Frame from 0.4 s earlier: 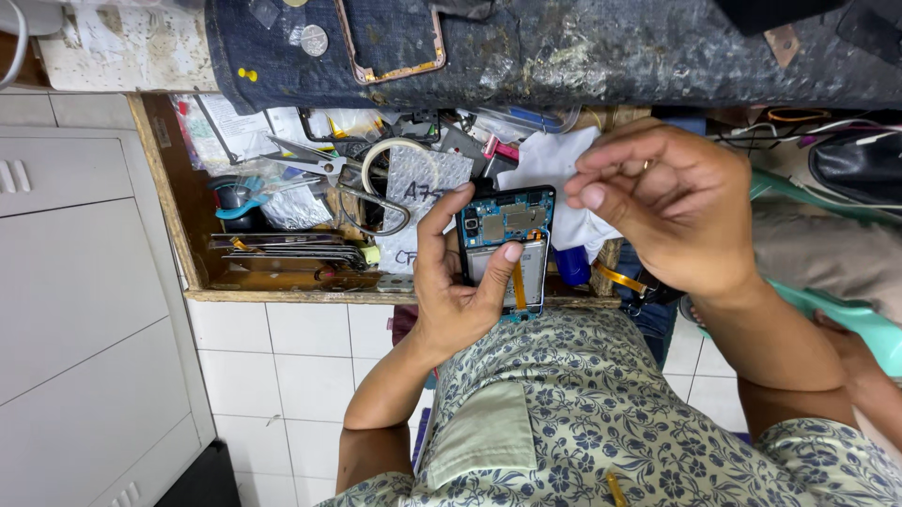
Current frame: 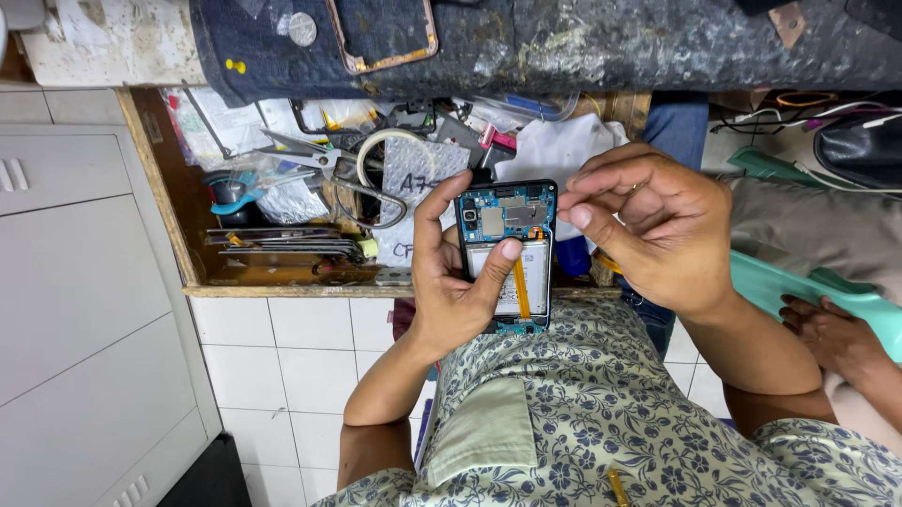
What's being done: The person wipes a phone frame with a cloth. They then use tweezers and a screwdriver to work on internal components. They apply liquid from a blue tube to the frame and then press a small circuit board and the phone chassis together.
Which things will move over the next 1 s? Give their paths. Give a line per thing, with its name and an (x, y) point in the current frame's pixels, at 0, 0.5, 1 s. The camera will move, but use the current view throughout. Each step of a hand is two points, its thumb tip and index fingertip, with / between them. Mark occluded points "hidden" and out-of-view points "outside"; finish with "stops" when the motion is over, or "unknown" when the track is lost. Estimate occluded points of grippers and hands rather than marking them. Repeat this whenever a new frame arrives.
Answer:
opened smartphone with exposed circuit board: (507, 255) (509, 317) (517, 329)
left hand: (515, 246)/(464, 180) (516, 312)/(468, 243) (526, 346)/(500, 284)
right hand: (578, 211)/(582, 191) (574, 279)/(571, 261) (542, 300)/(540, 274)

